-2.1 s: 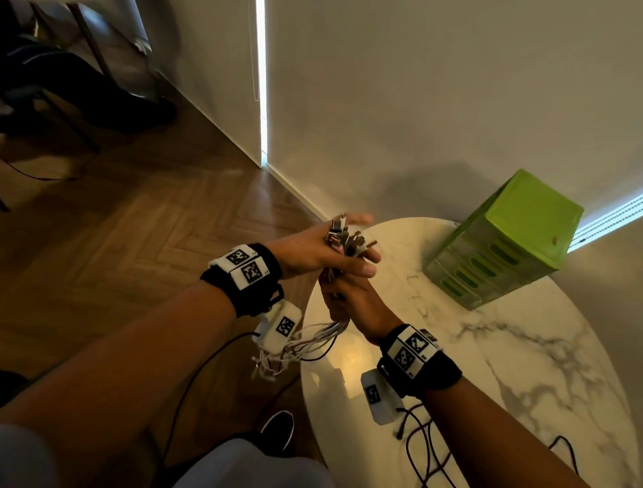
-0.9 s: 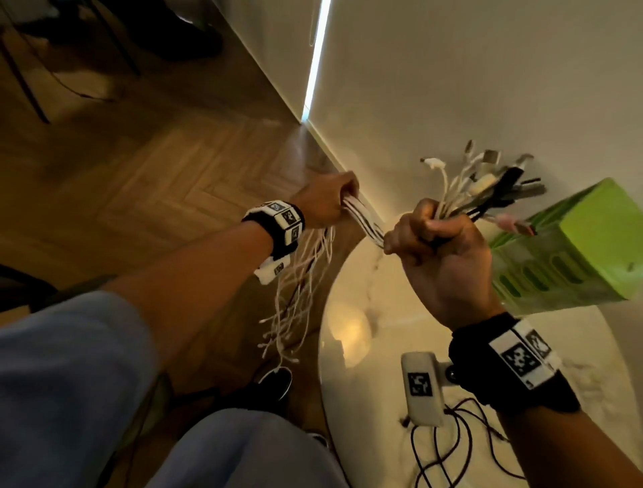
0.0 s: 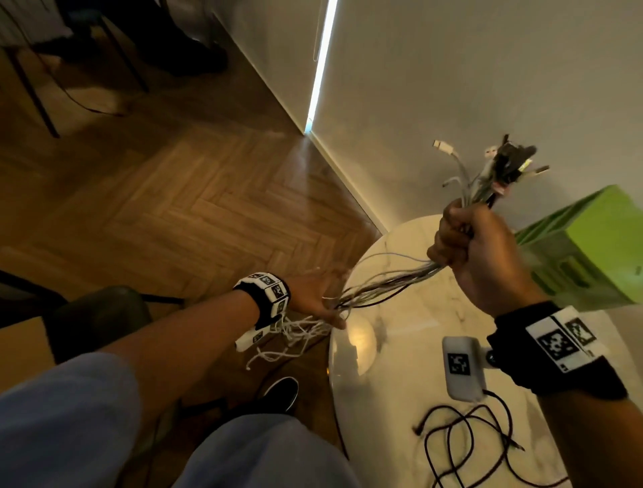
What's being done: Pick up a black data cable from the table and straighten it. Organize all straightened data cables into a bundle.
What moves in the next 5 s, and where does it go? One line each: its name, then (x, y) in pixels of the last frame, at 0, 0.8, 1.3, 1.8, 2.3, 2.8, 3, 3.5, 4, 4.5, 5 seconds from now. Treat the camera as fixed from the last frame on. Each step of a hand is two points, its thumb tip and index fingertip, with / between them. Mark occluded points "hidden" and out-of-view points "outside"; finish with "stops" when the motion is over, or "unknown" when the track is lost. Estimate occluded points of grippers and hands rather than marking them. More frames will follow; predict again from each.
bundle of mostly white data cables: (442, 260) (474, 329) (470, 336) (495, 372) (483, 351) (503, 353) (499, 348) (504, 362) (492, 352) (503, 337) (508, 327)
black data cable: (467, 438) (467, 438) (467, 438) (543, 482) (546, 420) (638, 464) (631, 476) (629, 487) (604, 486) (587, 464) outside
left hand: (348, 320)/(349, 280) (529, 335)/(516, 354) (534, 338)/(519, 340) (544, 372)/(531, 370) (523, 337)/(512, 342) (559, 333)/(529, 348) (542, 343)/(532, 354) (578, 367)/(532, 352) (542, 329)/(527, 344) (556, 307)/(538, 330) (553, 302)/(548, 323)
right hand: (450, 216)/(467, 228) (401, 336)/(407, 327) (407, 339)/(417, 342) (470, 412)/(471, 437) (493, 369)/(488, 363) (548, 387)/(534, 385) (526, 392)/(508, 393) (542, 389)/(530, 395) (516, 412)/(490, 429) (530, 408)/(498, 421) (523, 370)/(496, 400)

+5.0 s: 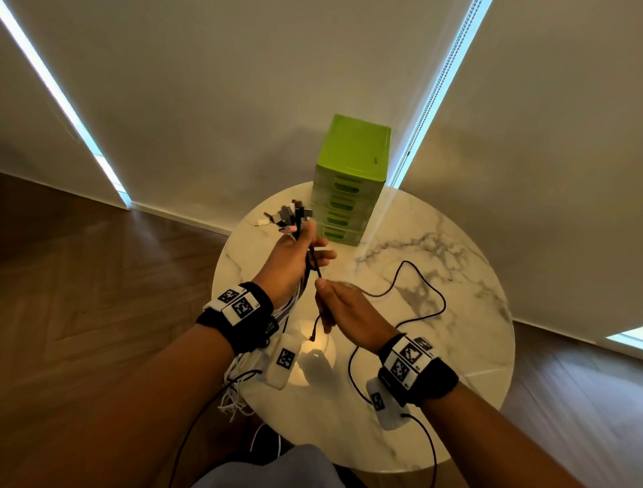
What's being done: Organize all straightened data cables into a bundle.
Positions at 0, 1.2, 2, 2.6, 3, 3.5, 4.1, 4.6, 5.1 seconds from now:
bundle of mostly white data cables: (298, 257) (281, 247) (291, 238) (276, 221) (305, 239) (268, 215) (308, 234) (281, 210) (316, 229)
black data cable: (372, 297) (347, 307) (346, 322) (340, 286) (339, 283) (338, 281) (335, 260) (349, 266) (376, 258)
left hand: (309, 220)/(319, 235) (291, 210)/(303, 224) (311, 218)/(327, 228) (296, 196)/(306, 205) (324, 226)/(334, 244) (280, 187)/(286, 185) (329, 219)/(340, 238) (299, 199)/(308, 195) (338, 220)/(342, 235)
right hand: (319, 279)/(323, 312) (325, 281)/(328, 309) (315, 240)/(313, 268) (341, 297)/(352, 321) (333, 212)/(326, 235) (336, 296)/(346, 320) (339, 216)/(320, 230) (353, 292)/(357, 312) (384, 273)/(378, 289)

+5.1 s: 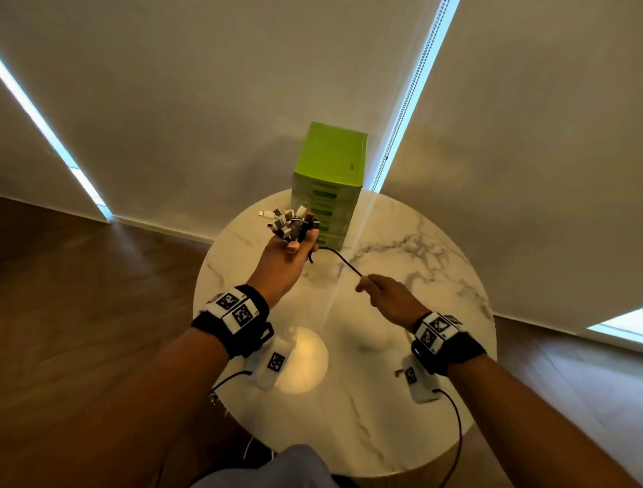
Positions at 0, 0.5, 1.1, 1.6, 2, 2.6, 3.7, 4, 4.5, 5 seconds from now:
bundle of mostly white data cables: (291, 236) (251, 258) (100, 310) (6, 327) (37, 309) (74, 340) (62, 325) (50, 334) (34, 334) (48, 330)
black data cable: (347, 264) (291, 290) (159, 256) (115, 329) (98, 347) (109, 315) (102, 294) (93, 294) (85, 340) (83, 320)
left hand: (313, 227)/(318, 242) (291, 237)/(284, 257) (102, 243)/(114, 268) (10, 257)/(40, 285) (71, 274)/(86, 285) (63, 275)/(82, 287) (37, 258)/(59, 276) (16, 266)/(45, 284) (12, 260)/(40, 283) (32, 259)/(71, 277)
right hand: (362, 277)/(358, 293) (286, 268)/(283, 282) (179, 266)/(175, 267) (154, 365)/(169, 373) (84, 326)/(88, 311) (139, 349)/(145, 303) (97, 311)/(87, 299) (106, 295)/(93, 301) (153, 359)/(167, 341) (96, 328)/(89, 333)

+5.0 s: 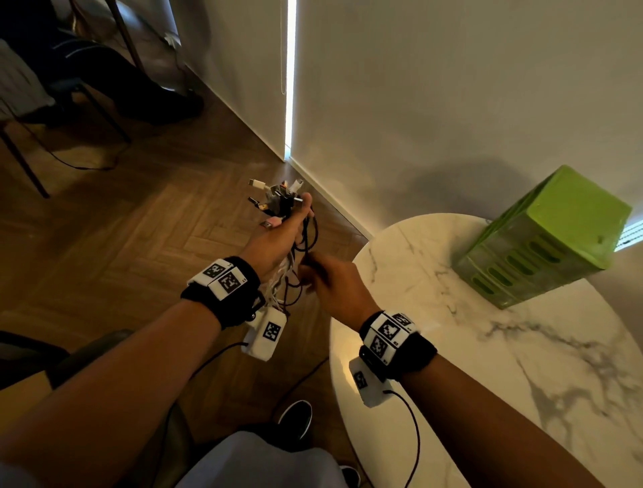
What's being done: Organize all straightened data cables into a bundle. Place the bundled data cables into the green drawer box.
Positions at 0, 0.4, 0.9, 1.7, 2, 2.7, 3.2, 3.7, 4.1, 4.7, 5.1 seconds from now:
bundle of mostly white data cables: (284, 252) (286, 254) (288, 248) (287, 253) (283, 250) (296, 243) (323, 250) (354, 261) (359, 232) (317, 249) (329, 247)
black data cable: (304, 257) (302, 263) (328, 258) (309, 253) (332, 270) (332, 279) (312, 357) hidden hidden hidden hidden
left hand: (308, 194)/(313, 218) (298, 186)/(303, 209) (313, 184)/(306, 214) (305, 190)/(306, 214) (297, 180)/(296, 206) (314, 180)/(319, 203) (353, 224)/(348, 222) (352, 341)/(366, 323) (345, 259)/(349, 251) (321, 320)/(314, 308) (278, 287)/(270, 283)
right hand: (305, 266)/(299, 267) (317, 295)/(330, 253) (333, 260)/(333, 268) (312, 257)/(310, 262) (335, 277)/(338, 285) (326, 303)/(354, 246) (310, 265)/(320, 279) (346, 254)/(367, 260) (367, 189)/(362, 205) (314, 196)/(316, 228) (323, 187)/(331, 215)

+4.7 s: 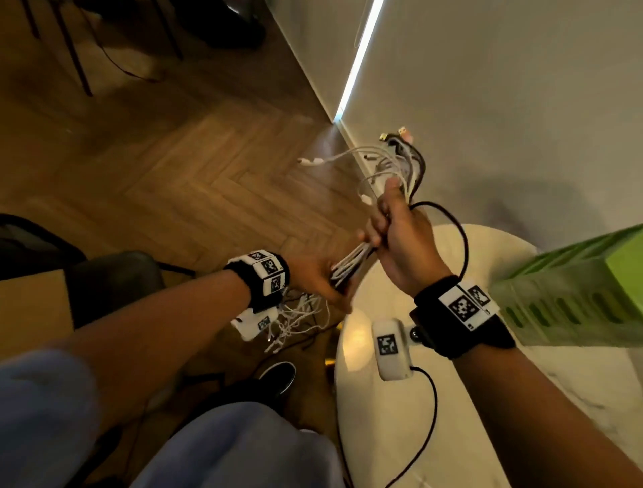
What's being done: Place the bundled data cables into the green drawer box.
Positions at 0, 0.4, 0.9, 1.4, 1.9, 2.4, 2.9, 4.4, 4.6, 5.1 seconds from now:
bundle of mostly white data cables: (372, 236) (381, 236) (372, 260) (380, 262) (381, 248) (401, 234) (457, 256) (622, 469) (619, 469) (631, 457)
left hand: (351, 310)/(344, 293) (309, 259)/(300, 251) (384, 229)/(383, 251) (404, 231)/(403, 248) (411, 179)/(392, 198) (456, 199)/(436, 222) (425, 304)/(443, 264) (626, 462)/(599, 423) (626, 457)/(631, 421) (579, 421)/(570, 395)
right hand: (391, 179)/(384, 216) (405, 171)/(406, 206) (361, 228)/(370, 254) (365, 254)/(374, 269) (353, 280)/(364, 299) (378, 251)/(371, 258) (453, 233)/(454, 249) outside/(611, 417) outside/(598, 410) outside/(630, 436)

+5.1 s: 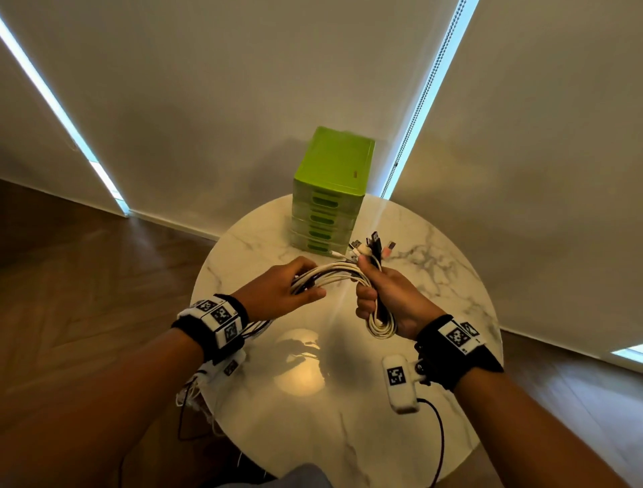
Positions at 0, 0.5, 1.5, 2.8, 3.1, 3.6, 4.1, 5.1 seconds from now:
bundle of mostly white data cables: (362, 282) (326, 272) (348, 275) (324, 302) (340, 282) (350, 277) (350, 279) (353, 285)
left hand: (325, 290)/(317, 278) (308, 245)/(329, 255) (334, 294)/(330, 259) (317, 310)/(308, 278) (327, 293)/(311, 249) (310, 260)/(308, 265) (317, 261)/(326, 265) (325, 262)/(337, 258)
right hand: (360, 255)/(354, 270) (310, 265)/(309, 284) (323, 269)/(315, 273) (297, 318)/(302, 310) (329, 308)/(331, 312) (333, 294)/(329, 289) (325, 291)/(325, 287) (320, 290)/(322, 273)

